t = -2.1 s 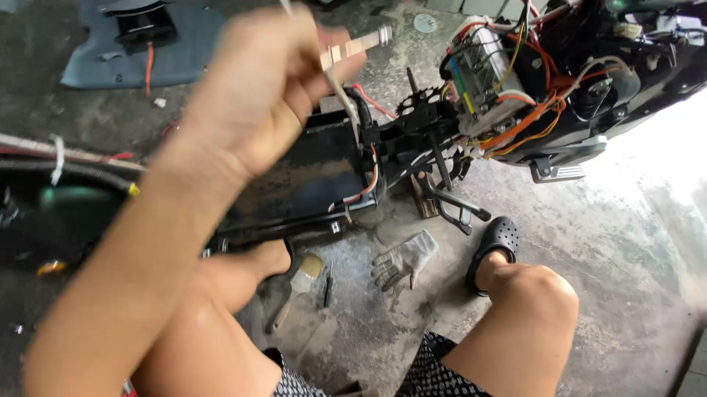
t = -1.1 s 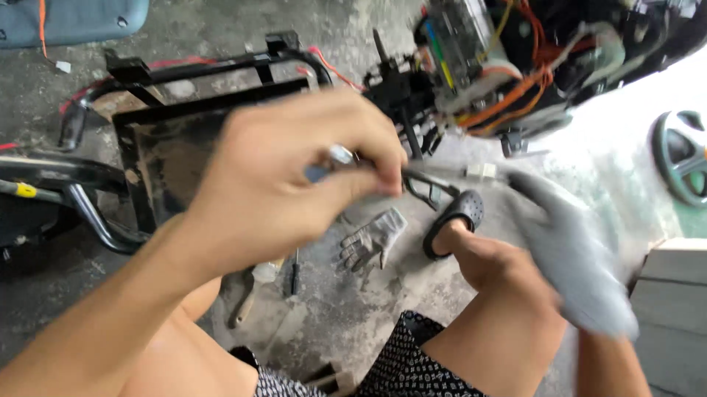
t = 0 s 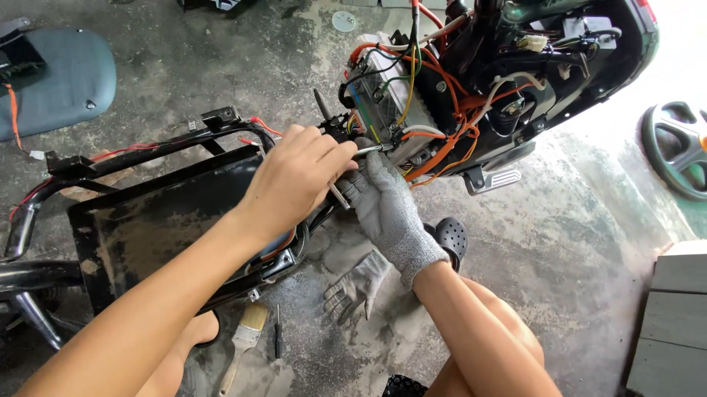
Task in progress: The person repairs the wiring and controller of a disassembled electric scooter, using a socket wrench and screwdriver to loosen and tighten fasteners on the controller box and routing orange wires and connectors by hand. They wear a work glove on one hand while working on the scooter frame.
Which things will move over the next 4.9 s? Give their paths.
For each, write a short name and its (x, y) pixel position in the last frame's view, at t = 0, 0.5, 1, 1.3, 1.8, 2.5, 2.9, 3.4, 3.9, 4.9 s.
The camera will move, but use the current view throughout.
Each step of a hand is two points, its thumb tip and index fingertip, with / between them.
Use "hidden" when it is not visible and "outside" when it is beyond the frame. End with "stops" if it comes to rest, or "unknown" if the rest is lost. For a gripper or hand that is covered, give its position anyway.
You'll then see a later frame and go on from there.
left hand: (353, 169)/(348, 155) (344, 133)/(336, 136) (343, 137)/(340, 137) (343, 137)/(341, 137) (344, 138)/(341, 139) (357, 212)/(356, 146) (364, 181)/(347, 155) (361, 186)/(345, 156) (353, 183)/(336, 155) (338, 158)/(333, 156)
right hand: (377, 155)/(360, 145) (361, 160)/(346, 148) (362, 158)/(349, 151) (362, 157)/(348, 151) (363, 158)/(349, 153) (367, 158)/(351, 152) (363, 179)/(327, 157) (349, 194)/(324, 154) (350, 190)/(326, 165) (348, 162)/(321, 163)

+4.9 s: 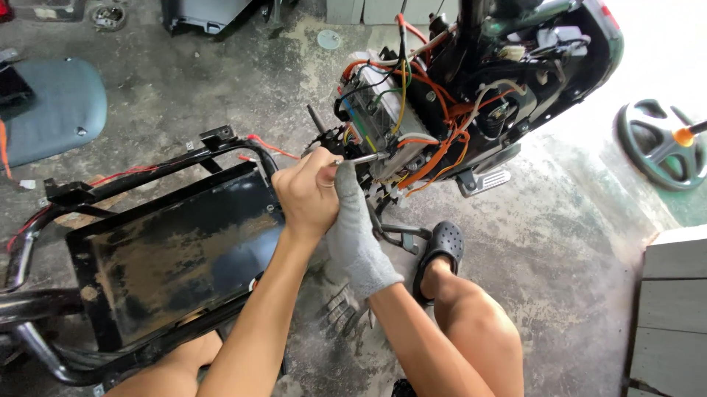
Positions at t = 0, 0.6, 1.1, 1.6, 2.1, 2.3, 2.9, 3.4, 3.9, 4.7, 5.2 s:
metal T-handle socket wrench: (347, 162) (341, 173) (343, 170) (361, 174) (342, 169) (338, 173) (346, 178) (343, 176) (348, 182) (341, 203) (350, 199)
left hand: (344, 170)/(336, 169) (298, 131)/(316, 128) (279, 149)/(296, 171) (280, 175)/(379, 208) (308, 156)/(294, 190) (281, 138)/(287, 179) (330, 195)/(337, 176) (288, 150)/(283, 134) (315, 210)/(346, 179) (294, 173)/(331, 144) (334, 210)/(339, 200)
right hand: (350, 174)/(324, 176) (340, 164)/(318, 168) (362, 171)/(350, 162) (358, 163)/(351, 171) (365, 170)/(353, 150) (360, 174)/(354, 160) (366, 161)/(354, 161) (372, 168)/(363, 161) (372, 159)/(359, 162) (377, 166)/(369, 167) (381, 153)/(361, 154)

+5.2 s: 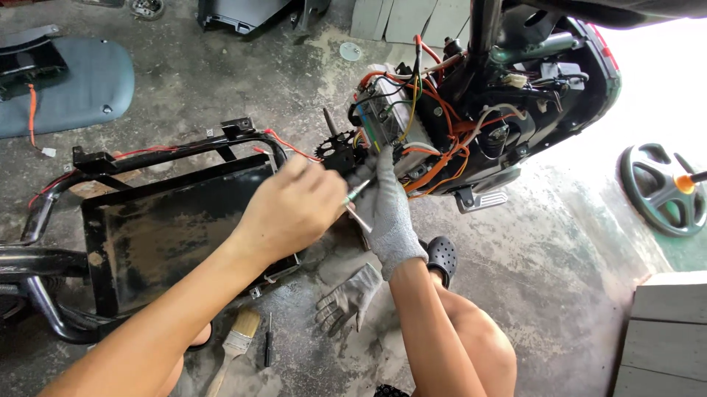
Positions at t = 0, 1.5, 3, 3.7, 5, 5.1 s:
metal T-handle socket wrench: (353, 195) hidden (441, 277) (387, 288) (438, 152) (440, 151)
small metal bolt: hidden hidden (366, 266) (346, 318) (316, 310) (316, 309)
left hand: (338, 201)/(343, 192) (348, 192)/(351, 183) (359, 273)/(366, 257) (337, 327)/(340, 309) (318, 329)/(311, 308) (317, 328)/(310, 308)
right hand: (387, 156)/(368, 156) (338, 213)/(337, 196) (394, 274)/(389, 256) (361, 319)/(352, 312) (427, 159)/(437, 144) (428, 158)/(438, 144)

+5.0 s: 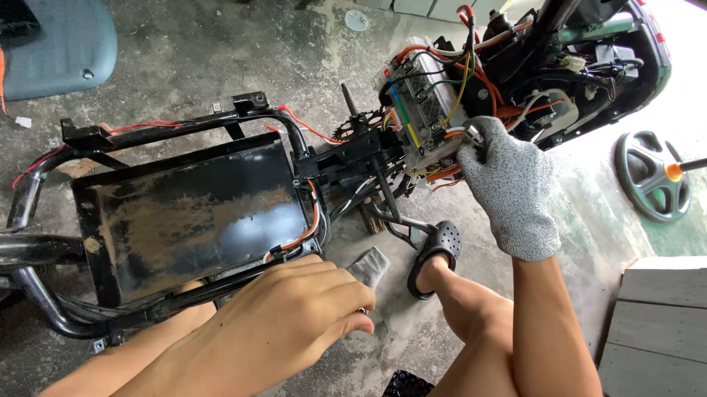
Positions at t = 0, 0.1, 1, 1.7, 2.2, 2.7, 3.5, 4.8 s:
metal T-handle socket wrench: (474, 136) (476, 135) (474, 169) (458, 192) (399, 241) (383, 272) (446, 239) (486, 185)
orange and white cable pair: (455, 133) (456, 134) (453, 180) (449, 173) (458, 140) (454, 141) (463, 171) (465, 166)
left hand: (366, 331)/(358, 309) (366, 331)/(357, 309) (387, 164)/(386, 152) (394, 140)/(393, 126) (422, 150)/(421, 138) (426, 162)/(434, 145) (439, 199)/(444, 185) (420, 243)/(420, 232)
right hand: (462, 143)/(472, 126) (464, 142)/(473, 127) (464, 178)/(463, 158) (454, 196)/(450, 151) (390, 245)/(392, 222) (380, 279)/(391, 271) (441, 252)/(443, 256) (460, 185)/(465, 195)

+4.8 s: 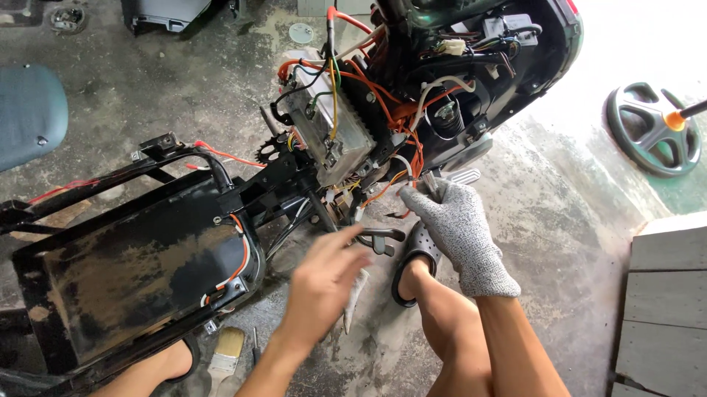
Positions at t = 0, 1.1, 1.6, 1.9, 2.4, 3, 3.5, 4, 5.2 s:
metal T-handle socket wrench: (432, 187) (373, 232) (375, 236) (372, 237) (372, 229) (373, 231) stops
orange and white cable pair: (400, 174) (355, 166) (357, 165) (358, 162) (355, 161) (358, 176) stops
left hand: (363, 262)/(362, 251) (326, 162)/(325, 153) (328, 160)/(325, 152) (329, 162)/(323, 156) (328, 162)/(325, 153) (327, 161)/(322, 154) (328, 160)/(320, 154) (325, 160)/(322, 157) (324, 156)/(318, 156)
right hand: (403, 192)/(416, 201) (372, 161)/(378, 182) (370, 168)/(375, 185) (376, 164)/(375, 178) (378, 151)/(374, 173) (374, 159)/(379, 178) (376, 161)/(383, 179) stops

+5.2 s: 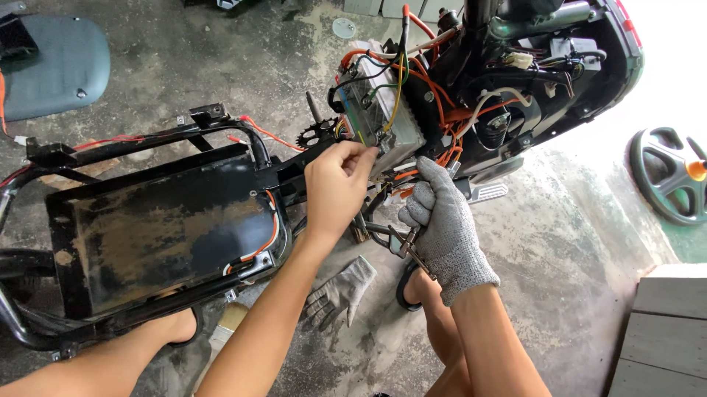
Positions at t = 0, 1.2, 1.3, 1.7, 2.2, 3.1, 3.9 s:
metal T-handle socket wrench: (412, 235) (413, 235) (414, 235) (413, 234) (412, 236) (412, 235) (405, 248)
left hand: (372, 151)/(366, 151) (377, 152)/(372, 146) (375, 150)/(374, 141) (377, 152)/(371, 151) (378, 148)/(370, 152) (375, 150)/(369, 152) (341, 240)/(352, 236)
right hand: (426, 162)/(430, 181) (426, 161)/(430, 180) (426, 161)/(430, 180) (425, 162)/(430, 182) (424, 163)/(428, 182) (425, 163)/(428, 180) (430, 172)/(399, 181)

